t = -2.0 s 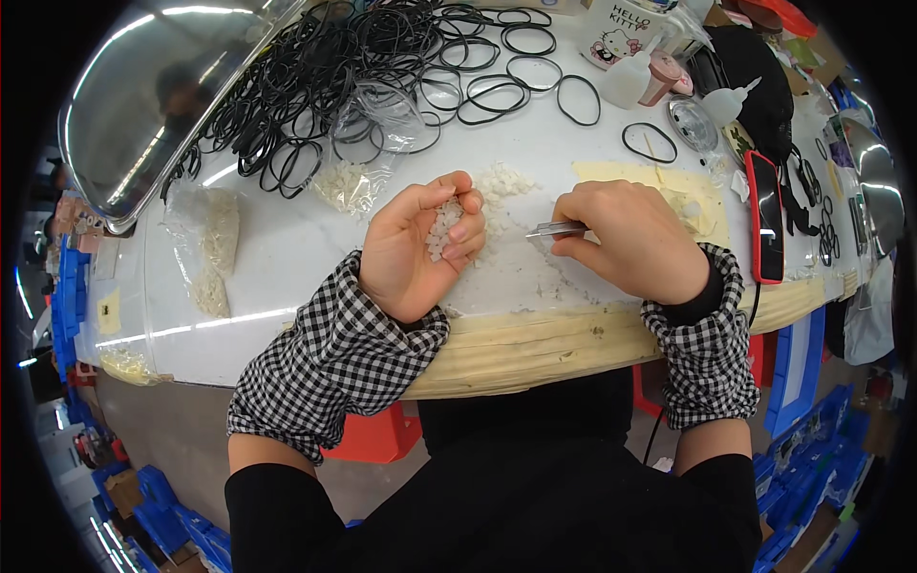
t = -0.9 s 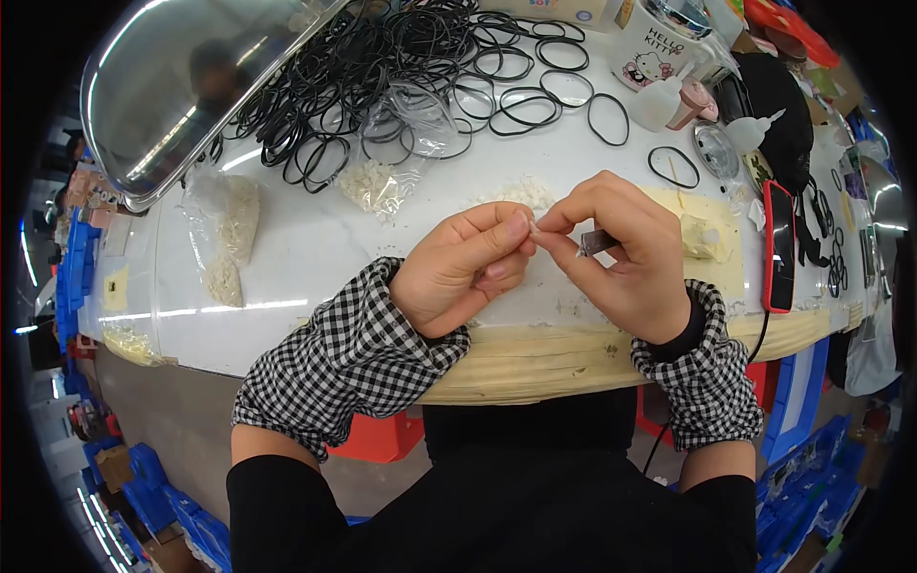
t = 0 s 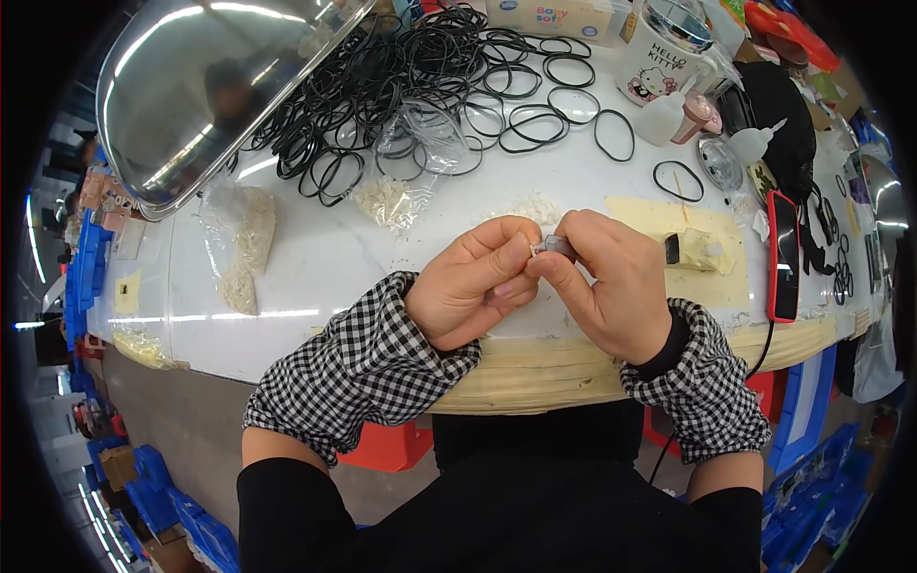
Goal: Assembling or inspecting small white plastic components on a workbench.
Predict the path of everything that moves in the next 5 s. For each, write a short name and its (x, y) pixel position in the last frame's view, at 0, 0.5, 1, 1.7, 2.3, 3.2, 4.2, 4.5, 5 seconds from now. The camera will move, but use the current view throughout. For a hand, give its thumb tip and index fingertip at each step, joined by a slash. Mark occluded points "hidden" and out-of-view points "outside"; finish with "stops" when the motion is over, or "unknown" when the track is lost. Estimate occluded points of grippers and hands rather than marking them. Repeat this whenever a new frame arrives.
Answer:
small metal trimming blade: (557, 245) (560, 253) (572, 232) (584, 219) (598, 228) (553, 233) stops
left hand: (514, 235)/(539, 244) (516, 240)/(539, 252) (479, 207)/(502, 216) (505, 204)/(522, 226) (517, 224)/(527, 248) (505, 217)/(528, 234) stops
right hand: (529, 262)/(571, 256) (530, 270)/(569, 264) (546, 251)/(575, 244) (548, 231)/(558, 224) (550, 233)/(549, 219) (525, 250)/(565, 245) stops

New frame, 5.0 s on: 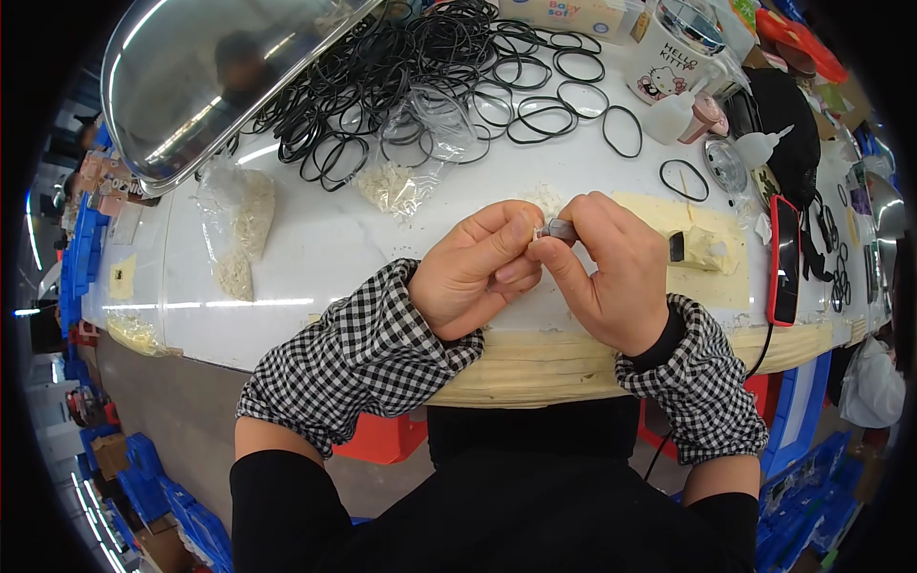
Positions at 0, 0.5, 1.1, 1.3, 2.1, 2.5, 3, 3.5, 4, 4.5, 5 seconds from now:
small metal trimming blade: (560, 228) (562, 231) (562, 238) (538, 250) (571, 217) (560, 224) (560, 225) (559, 230) (557, 232) (557, 233) (598, 213)
handful of small white plastic parts: hidden hidden (452, 208) (446, 208) hidden hidden hidden hidden hidden (466, 222) (475, 247)
left hand: (517, 213)/(539, 229) (519, 213)/(541, 234) (448, 165)/(465, 162) (446, 166)/(462, 159) (516, 194)/(535, 224) (515, 204)/(534, 224) (515, 208)/(534, 221) (516, 208)/(533, 223) (512, 202)/(532, 225) (470, 174)/(489, 174) (524, 205)/(548, 226)
right hand: (531, 245)/(570, 238) (532, 247)/(569, 240) (550, 248)/(568, 239) (541, 264)/(550, 251) (538, 236)/(570, 227) (531, 239)/(569, 241) (529, 240)/(569, 245) (531, 244)/(570, 255) (533, 246)/(569, 256) (553, 244)/(563, 233) (553, 212)/(561, 207)

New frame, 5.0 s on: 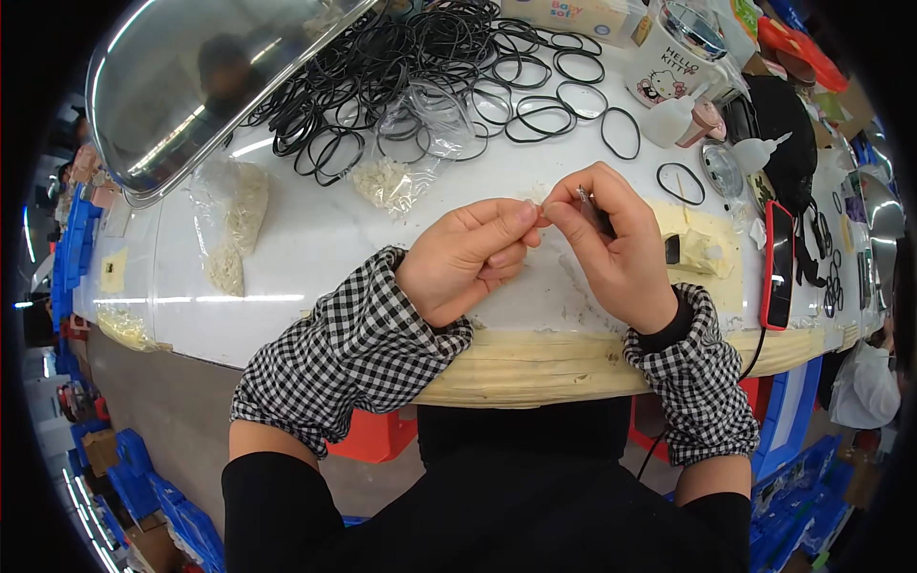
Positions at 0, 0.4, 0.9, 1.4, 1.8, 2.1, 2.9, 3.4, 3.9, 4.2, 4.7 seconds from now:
small metal trimming blade: (596, 212) (597, 217) (574, 214) (557, 225) (558, 231) (560, 231) (564, 236) (609, 205) (583, 222) (553, 245) (523, 259)
handful of small white plastic parts: (471, 245) (479, 267) (482, 269) (483, 273) hidden hidden hidden hidden hidden (469, 222) (456, 215)
tiny white plastic part: (540, 212) (532, 208) (531, 213) (534, 227) (535, 231) (535, 233) (537, 238) (545, 238) hidden hidden hidden
left hand: (521, 203)/(545, 224) (515, 201)/(540, 224) (518, 204)/(539, 224) (519, 219)/(545, 225) (522, 217)/(535, 236) (526, 218)/(532, 240) (522, 223)/(537, 245) (530, 226)/(532, 245) (525, 215)/(526, 236) (468, 184)/(485, 182) (458, 171)/(478, 173)
right hand: (551, 211)/(559, 206) (549, 226)/(551, 207) (543, 236)/(565, 223) (528, 241)/(565, 239) (530, 245)/(565, 247) (533, 245)/(565, 246) (537, 251)/(573, 247) (573, 215)/(608, 230) (562, 232)/(568, 233) (546, 254)/(553, 243) (534, 265)/(536, 251)

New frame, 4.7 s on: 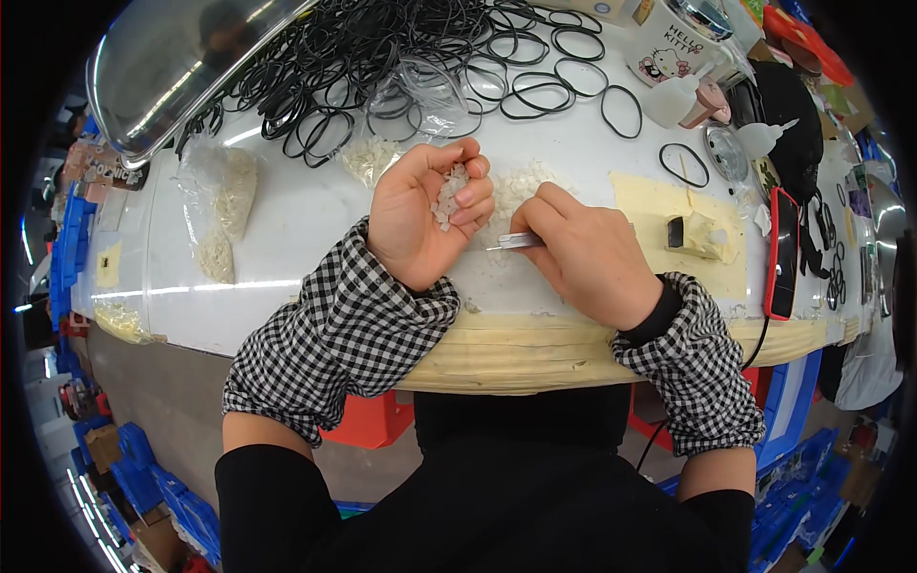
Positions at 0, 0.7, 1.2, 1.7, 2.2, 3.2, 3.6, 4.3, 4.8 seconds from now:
small metal trimming blade: (519, 241) (532, 234) (578, 196) (607, 214) (599, 222) (552, 208) (551, 211) (556, 202) (555, 203)
tiny white plastic part: hidden hidden (547, 194) (536, 194) (538, 205) (527, 210) stops
left hand: (450, 149)/(471, 150) (450, 141)/(470, 148) (520, 190)/(539, 214) (514, 184)/(532, 204) (518, 188)/(536, 212) (507, 184)/(539, 208) (507, 185)/(535, 205) stops
right hand: (531, 246)/(533, 232) (544, 237)/(545, 225) (560, 200)/(566, 186) (553, 205)/(548, 188) (561, 219)/(565, 203) (518, 225)/(561, 220) (518, 227)/(559, 221) (525, 217)/(571, 215) (523, 219)/(567, 213)

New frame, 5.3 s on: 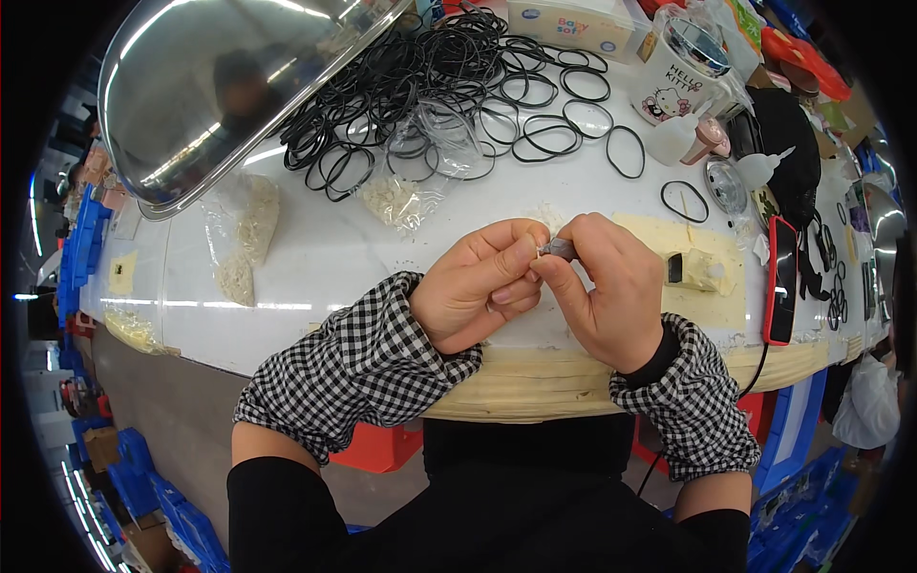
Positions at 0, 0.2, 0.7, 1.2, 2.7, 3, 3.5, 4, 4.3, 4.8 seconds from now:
small metal trimming blade: (560, 248) (560, 253) (561, 253) (565, 239) (618, 271) (617, 268) (573, 235) (564, 243) stops
left hand: (522, 233)/(548, 247) (520, 236)/(547, 250) (523, 235)/(547, 252) (463, 197)/(478, 210) (523, 233)/(541, 249) (523, 233)/(538, 249) (519, 222)/(537, 246) (520, 228)/(544, 252) stops
right hand: (531, 262)/(569, 256) (530, 265)/(568, 259) (533, 267)/(569, 257) (555, 252)/(568, 240) (557, 253)/(555, 235) (557, 256)/(554, 233) (542, 261)/(567, 241) (533, 258)/(575, 253) stops

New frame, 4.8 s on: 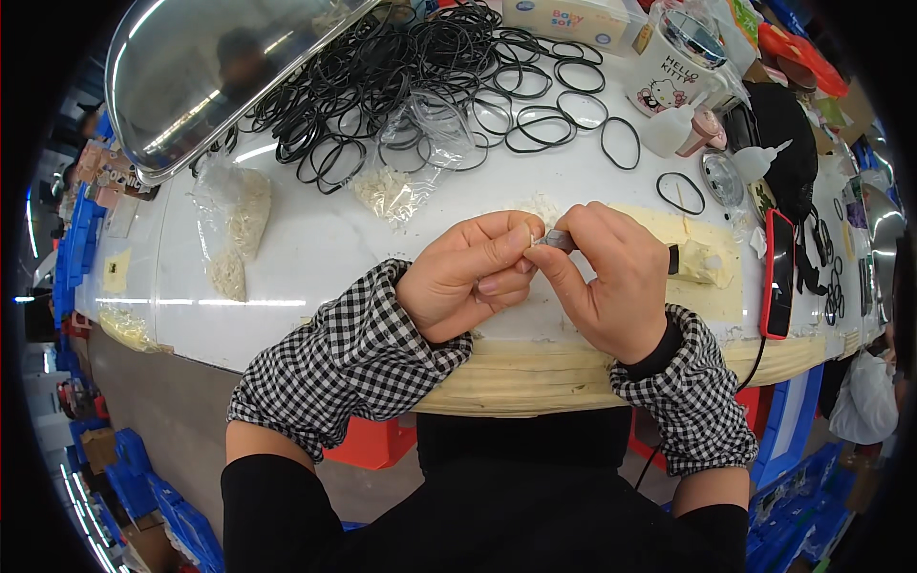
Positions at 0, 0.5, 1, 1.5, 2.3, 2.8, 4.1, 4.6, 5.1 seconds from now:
small metal trimming blade: (559, 239) (561, 240) (560, 236) (561, 238) (557, 244) (558, 245) (604, 223) (587, 223) (570, 220)
tiny white plastic part: (533, 241) (532, 242) (535, 239) (536, 242) (533, 246) (533, 246) hidden (490, 207) hidden
left hand: (517, 223)/(540, 243) (517, 224)/(540, 241) (519, 226)/(538, 241) (521, 227)/(542, 247) (520, 228)/(541, 245) (521, 230)/(540, 244) (515, 214)/(517, 232) (472, 202)/(488, 208) (470, 184)/(486, 201)
right hand: (527, 252)/(570, 245) (530, 254)/(573, 246) (533, 251)/(580, 247) (532, 253)/(578, 248) (529, 258)/(566, 252) (529, 258)/(566, 251) (574, 222)/(582, 222) (569, 230)/(580, 224) (566, 231)/(570, 216)

